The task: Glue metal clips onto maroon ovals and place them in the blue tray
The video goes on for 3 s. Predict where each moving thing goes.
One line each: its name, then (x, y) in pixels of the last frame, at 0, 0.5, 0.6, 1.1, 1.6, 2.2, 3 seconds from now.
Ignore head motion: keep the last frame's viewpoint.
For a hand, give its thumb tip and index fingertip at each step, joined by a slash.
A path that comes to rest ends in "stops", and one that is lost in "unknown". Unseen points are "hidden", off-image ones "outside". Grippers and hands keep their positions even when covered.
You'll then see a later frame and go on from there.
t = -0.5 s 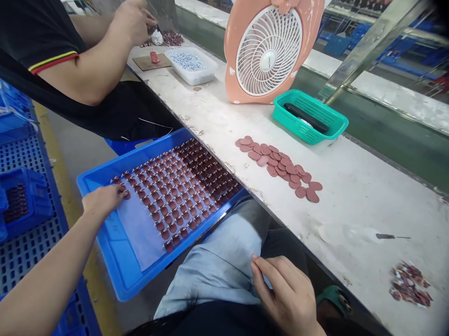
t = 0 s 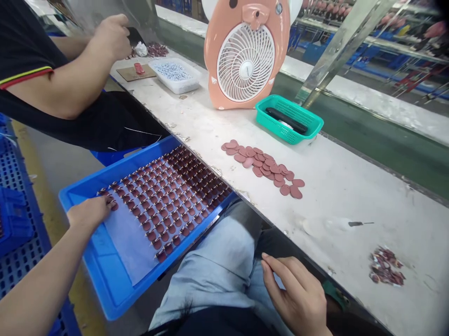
clear glue bottle with needle tip: (330, 227) (330, 227) (330, 227) (324, 244) (299, 263) (384, 306) (359, 318)
maroon oval: hidden hidden hidden (263, 220) (270, 271) (248, 242) (263, 258)
left hand: (121, 196)/(113, 205) (200, 175)/(198, 160) (245, 180)/(248, 165) (252, 228)/(273, 238) (273, 283)/(279, 260) (248, 236)/(249, 224) (263, 258)/(262, 243)
right hand: (265, 263)/(263, 259) (345, 254)/(394, 247) (323, 237)/(356, 223) (304, 240)/(303, 238) (276, 266)/(278, 251) (375, 317)/(347, 267) (351, 329)/(328, 280)

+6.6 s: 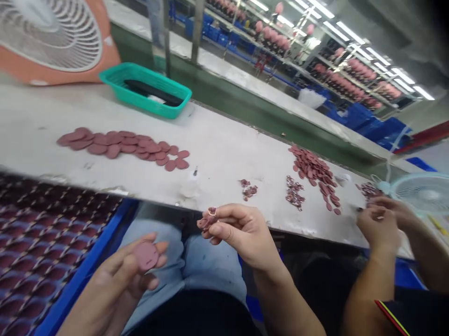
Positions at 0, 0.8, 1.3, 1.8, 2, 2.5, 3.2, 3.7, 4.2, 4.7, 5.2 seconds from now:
maroon oval: (146, 256) (131, 273) (139, 268) (137, 266) (135, 264) (125, 288) (122, 272) (124, 265) (136, 268) (117, 278) (118, 269)
small maroon and silver clip: (206, 222) (144, 261) (143, 263) (141, 266) (139, 269) (130, 320) (127, 284) (127, 275) (129, 263) (115, 271) (118, 265)
left hand: (143, 251)/(150, 242) (137, 259)/(161, 256) (139, 256)/(159, 259) (144, 258)/(159, 258) (146, 257)/(160, 254) (131, 294)/(147, 270) (140, 259)/(155, 257) (140, 257)/(156, 248) (134, 260)/(152, 248) (126, 262)/(142, 262) (123, 252)/(146, 253)
right hand: (208, 230)/(209, 218) (153, 273)/(147, 263) (154, 269)/(146, 264) (154, 269)/(142, 271) (154, 271)/(142, 272) (156, 307)/(128, 302) (154, 274)/(139, 275) (148, 267)/(138, 268) (150, 262)/(142, 241) (138, 269)/(131, 257) (133, 266)/(123, 260)

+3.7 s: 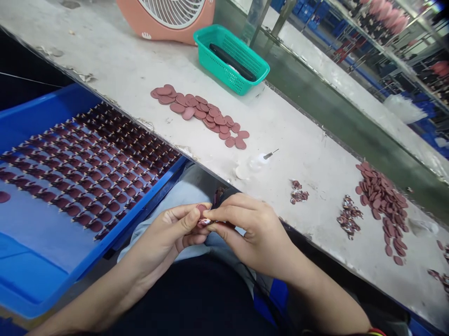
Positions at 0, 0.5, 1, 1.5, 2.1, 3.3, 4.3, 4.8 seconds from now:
maroon oval: (201, 213) (198, 217) (195, 216) (198, 214) (183, 192) hidden (10, 208) (10, 208)
small maroon and silver clip: (204, 222) (194, 210) (195, 209) (200, 210) (169, 200) hidden outside outside
left hand: (207, 211)/(211, 210) (197, 211)/(205, 208) (192, 210)/(198, 215) (190, 201)/(202, 210) (154, 194)/(150, 202) (40, 191)/(45, 202) (163, 266)/(182, 279) unknown
right hand: (211, 223)/(203, 220) (220, 220)/(215, 198) (208, 221)/(204, 208) (201, 217)/(195, 208) (155, 206)/(147, 199) (181, 209)/(166, 206) unknown

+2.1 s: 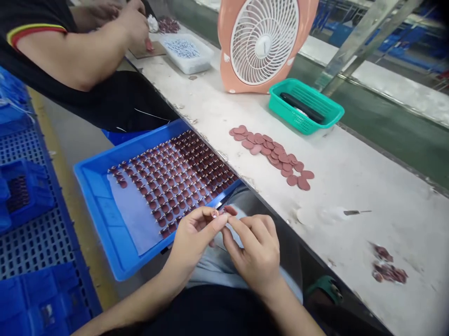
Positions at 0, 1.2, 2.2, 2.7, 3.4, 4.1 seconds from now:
clear glue bottle with needle tip: (326, 216) (326, 216) (326, 216) (326, 216) (319, 214) (327, 227)
maroon oval: (229, 211) hidden (127, 190) stops
small maroon and silver clip: (216, 215) hidden (123, 188) stops
left hand: (230, 216)/(222, 220) (158, 189)/(159, 198) (233, 288)/(241, 311) unknown
right hand: (229, 227)/(227, 220) (250, 238)/(237, 229) unknown

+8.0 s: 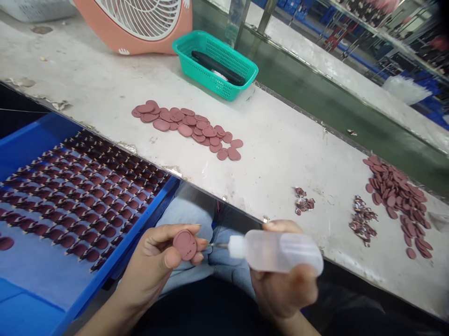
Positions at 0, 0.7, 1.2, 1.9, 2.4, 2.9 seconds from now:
clear glue bottle with needle tip: (278, 252) (255, 163) (306, 161) (278, 162) (261, 162) (261, 162)
maroon oval: (185, 245) (200, 219) (204, 212) (204, 220) (197, 237) (194, 250)
left hand: (181, 254)/(195, 230) (201, 211)/(208, 205) (208, 203)/(210, 201) (206, 212)/(211, 209) (204, 245)/(210, 224) (178, 261)/(202, 235)
right hand: (310, 261)/(269, 226) (260, 178)/(247, 170) (315, 157)/(302, 150) (247, 166)/(222, 154) (196, 244)/(192, 202) (230, 221)/(211, 204)

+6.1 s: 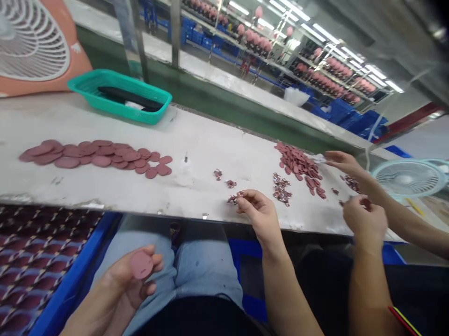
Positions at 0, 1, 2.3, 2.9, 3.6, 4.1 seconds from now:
maroon oval: hidden (146, 272) (142, 275) (140, 274) (119, 310) (121, 301)
small maroon and silver clip: (234, 199) (160, 257) (148, 275) (148, 280) outside (126, 334)
right hand: (237, 197)/(237, 197) (160, 271)/(156, 260) (154, 278)/(146, 280) (152, 284)/(143, 281) (144, 333)/(130, 328) (149, 321)/(123, 317)

